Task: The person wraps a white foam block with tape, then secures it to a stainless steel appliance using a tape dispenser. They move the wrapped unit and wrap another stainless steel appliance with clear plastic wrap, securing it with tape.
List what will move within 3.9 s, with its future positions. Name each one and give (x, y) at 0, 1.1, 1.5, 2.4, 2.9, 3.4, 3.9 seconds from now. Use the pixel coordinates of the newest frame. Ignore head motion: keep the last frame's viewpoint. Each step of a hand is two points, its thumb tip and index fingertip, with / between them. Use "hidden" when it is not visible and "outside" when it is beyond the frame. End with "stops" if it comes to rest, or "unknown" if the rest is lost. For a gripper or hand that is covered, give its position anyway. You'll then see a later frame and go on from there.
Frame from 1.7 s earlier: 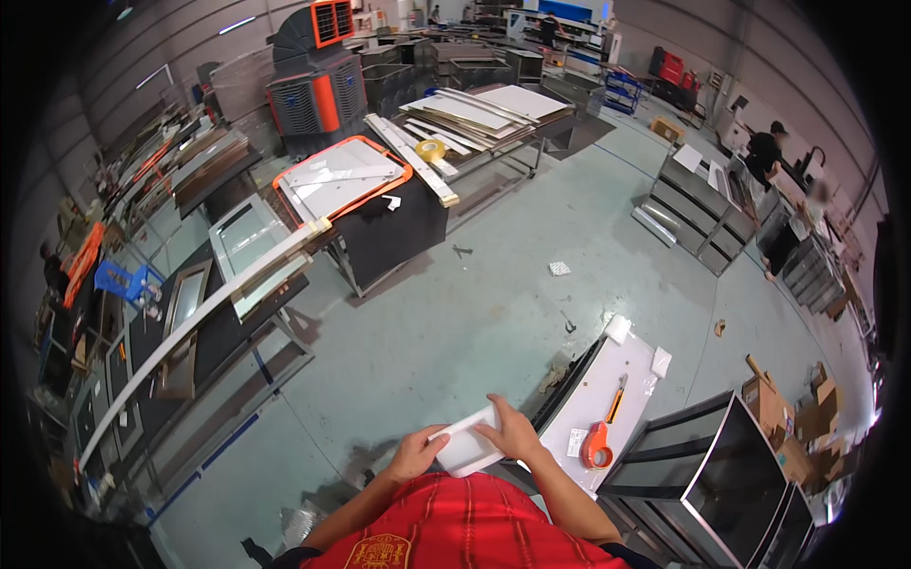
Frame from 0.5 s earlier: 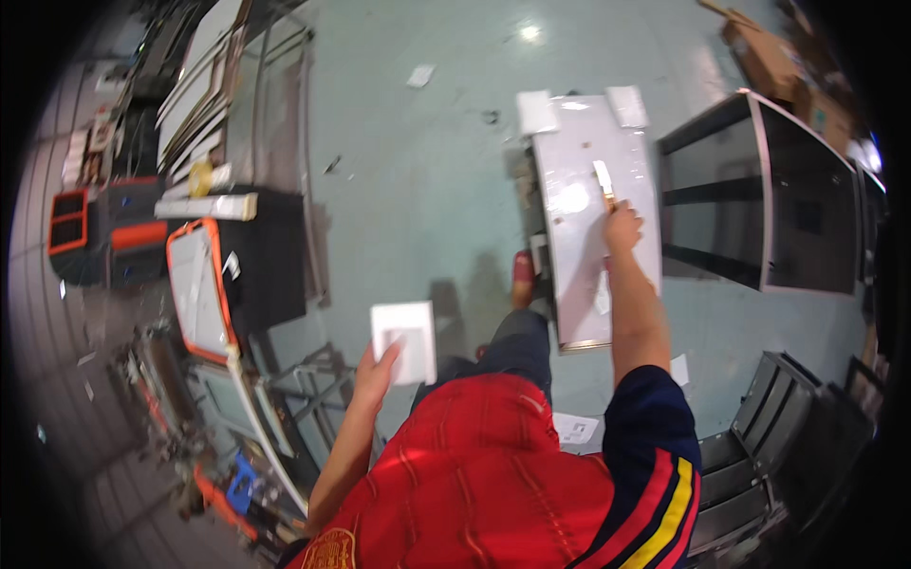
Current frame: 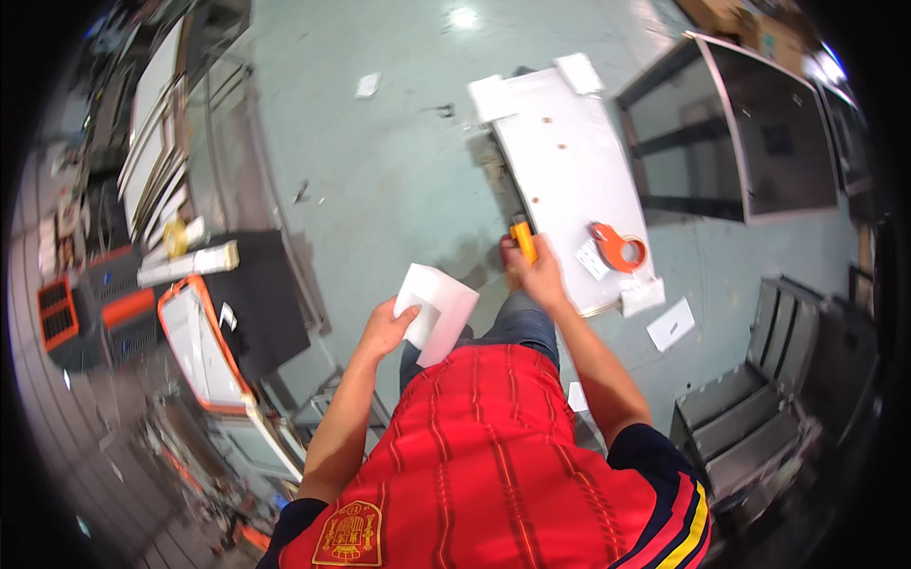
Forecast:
white hollow foam corner block: (434, 310) (458, 413) (477, 434) (440, 342) (558, 175) (570, 170) (570, 170)
yellow utility knife: (524, 239) (477, 468) (476, 509) outside (492, 398) (524, 343) hidden
white angled foam piece: hidden (516, 237) (516, 237) (516, 237) (516, 237) (515, 262) (513, 291)
left hand: (417, 308)/(416, 302) (448, 377)/(470, 356) (468, 409)/(472, 388) (431, 322)/(430, 315) (538, 154)/(523, 166) (485, 240)/(493, 227) (498, 274)/(512, 263)
right hand: (515, 252)/(524, 248) (470, 425)/(484, 424) (472, 473)/(477, 469) outside (478, 397)/(481, 397) (518, 340)/(523, 343) (565, 348)/(573, 346)

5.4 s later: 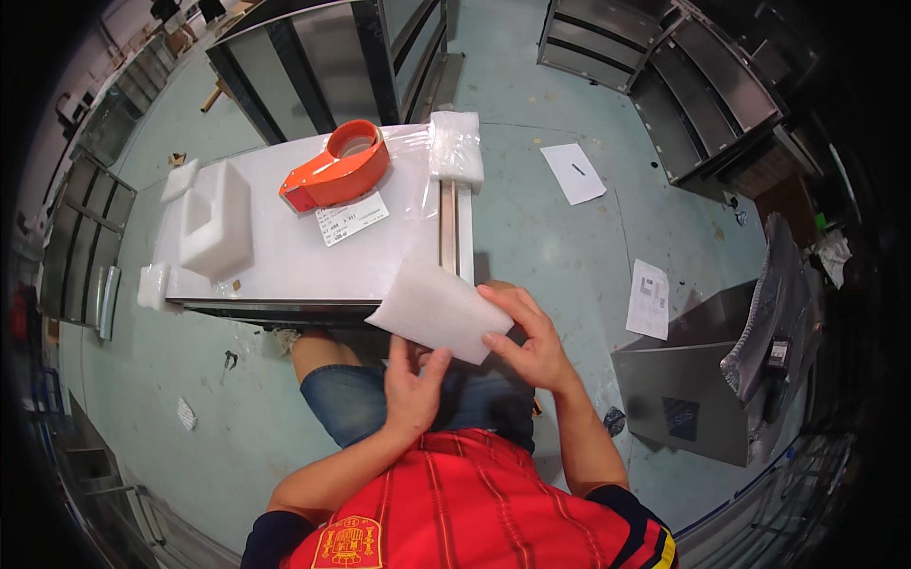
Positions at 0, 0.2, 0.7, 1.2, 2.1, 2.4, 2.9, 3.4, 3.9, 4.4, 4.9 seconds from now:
white angled foam piece: (440, 312) (444, 315) (444, 297) (463, 260) (437, 324) (446, 308) (439, 317) (436, 401) (448, 398) (462, 404) (471, 410)
left hand: (443, 350)/(422, 319) (386, 340)/(371, 323) (384, 309)/(369, 288) (461, 327)/(449, 285) (402, 371)/(413, 304) (432, 361)/(434, 277) (394, 359)/(396, 320) (407, 352)/(440, 355) (457, 361)/(467, 338) (488, 354)/(494, 355) (485, 367)/(491, 363)
right hand: (488, 341)/(485, 291) (505, 336)/(488, 288) (498, 283)/(500, 250) (496, 312)/(513, 294) (507, 338)/(516, 309) (489, 315)/(490, 302) (489, 318)/(491, 302) (473, 389)/(485, 334) (461, 378)/(476, 337) (487, 376)/(498, 359) (489, 383)/(499, 351)

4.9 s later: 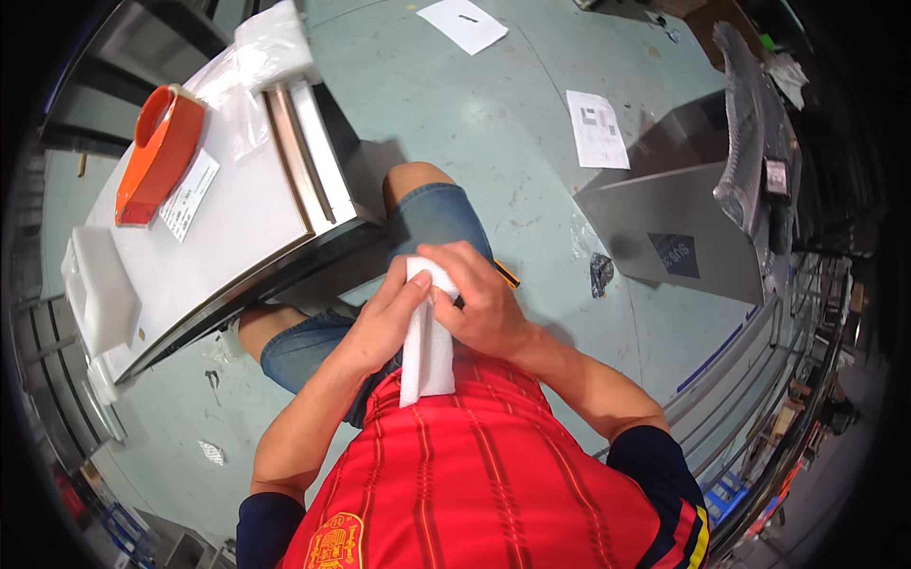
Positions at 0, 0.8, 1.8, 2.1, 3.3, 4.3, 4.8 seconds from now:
white angled foam piece: (427, 336) (441, 343) (416, 333) (406, 327) (322, 186) (353, 187) (348, 173)
left hand: (423, 276)/(432, 264) (434, 305)/(443, 279) (406, 313)/(421, 273) (400, 305)/(413, 266) (286, 255)/(304, 262) (366, 249)/(369, 234) (345, 217)/(390, 210)
right hand: (435, 294)/(429, 252) (450, 294)/(428, 264) (466, 285)/(440, 269) (472, 289)/(441, 266) (358, 168)/(357, 159) (353, 169)/(352, 144) (340, 133)/(341, 129)

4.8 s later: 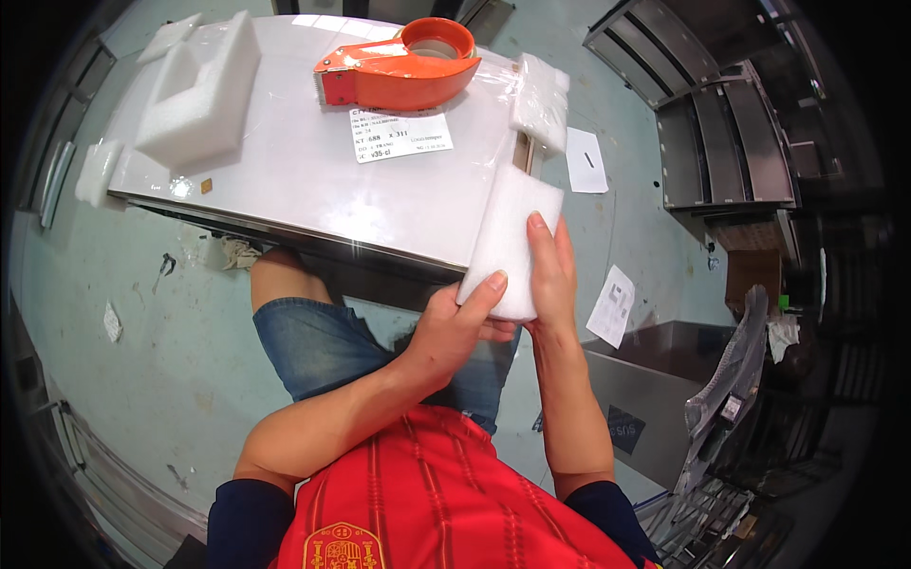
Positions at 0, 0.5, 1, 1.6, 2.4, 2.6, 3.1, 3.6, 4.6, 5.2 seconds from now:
yellow utility knife: hidden hidden hidden (559, 368) (543, 345) (557, 347) (516, 379) (505, 367) (556, 370) (570, 382)
white angled foam piece: (511, 243) (532, 315) (484, 327) (494, 316) (484, 367) (484, 334) (477, 338) (473, 351) (517, 310) (509, 304)
white foam offcut: hidden hidden hidden hidden hidden hidden hidden hidden (535, 301) (526, 268)
left hand: (496, 276)/(510, 290) (509, 383)/(509, 329) (441, 369)/(451, 321) (458, 346)/(466, 301) (482, 369)/(478, 357) (472, 341)/(473, 325) (460, 341)/(472, 329) (454, 349)/(463, 338) (514, 308)/(525, 293) (518, 311)/(508, 286)
right hand: (536, 217)/(522, 205) (567, 298)/(549, 259) (470, 366)/(478, 359) (533, 370)/(531, 366) (522, 358)/(528, 337) (539, 361)/(543, 359) (505, 397)/(517, 392) (492, 388)/(501, 389) (534, 383)/(544, 378) (547, 390)/(562, 376)

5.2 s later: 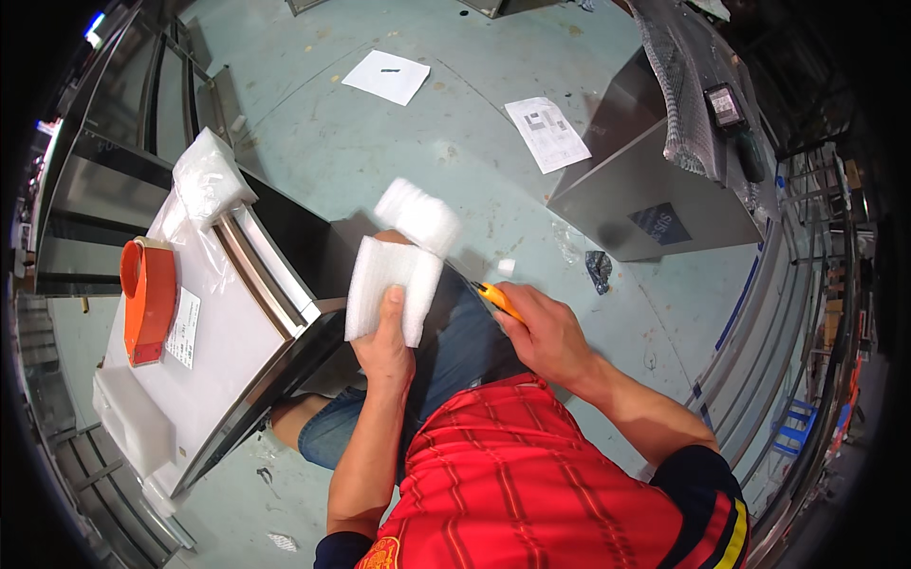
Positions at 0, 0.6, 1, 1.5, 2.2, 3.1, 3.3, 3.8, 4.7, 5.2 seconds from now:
yellow utility knife: (495, 299) (520, 286) (406, 324) (325, 301) (396, 251) (474, 274) stops
white angled foam piece: (393, 289) (442, 318) (372, 356) (306, 318) (301, 324) (305, 324) (309, 321) (297, 327) (304, 339) (314, 346)
orange tape dispenser: (148, 299) (148, 299) (148, 299) (148, 299) (148, 299) (148, 299) (148, 299) (181, 277) (385, 305) (458, 378)
left hand: (397, 291)/(383, 274) (434, 321)/(453, 308) (337, 349)/(377, 338) (289, 359)/(326, 338) (310, 355)/(256, 330) (317, 356)/(285, 339) (317, 357)/(285, 340) (288, 363)/(273, 346) (293, 375)/(268, 358) (299, 377)/(274, 363)
right hand: (502, 314)/(501, 288) (504, 301)/(511, 285) (404, 353)/(390, 305) (333, 316)/(332, 290) (401, 259)/(400, 249) (304, 170)/(290, 136) (180, 289)/(137, 283) (194, 275)/(191, 237) (399, 357)/(425, 277) (473, 436)/(489, 361)

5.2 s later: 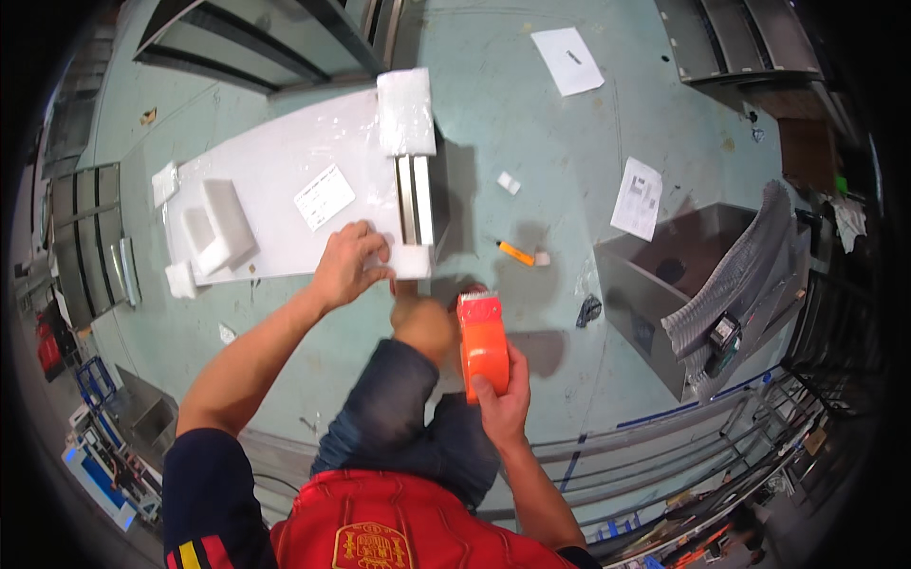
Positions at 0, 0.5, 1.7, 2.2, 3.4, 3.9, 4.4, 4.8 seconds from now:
orange tape dispenser: (483, 344) (452, 359) (410, 344) (419, 371) (429, 313) (417, 261) (406, 252) (403, 277)
left hand: (388, 274)/(378, 259) (390, 265)/(381, 250) (380, 188)/(373, 187) (372, 163)/(365, 147) (366, 245)/(390, 222) (368, 244)/(391, 250) (350, 246)/(380, 215) (347, 226)/(372, 199)
right hand: (474, 375)/(498, 343) (439, 387)/(474, 355) (392, 388)/(442, 336) (400, 402)/(446, 360) (409, 330)/(444, 300) (395, 261)/(415, 247) (392, 237)/(405, 231) (378, 283)/(419, 278)

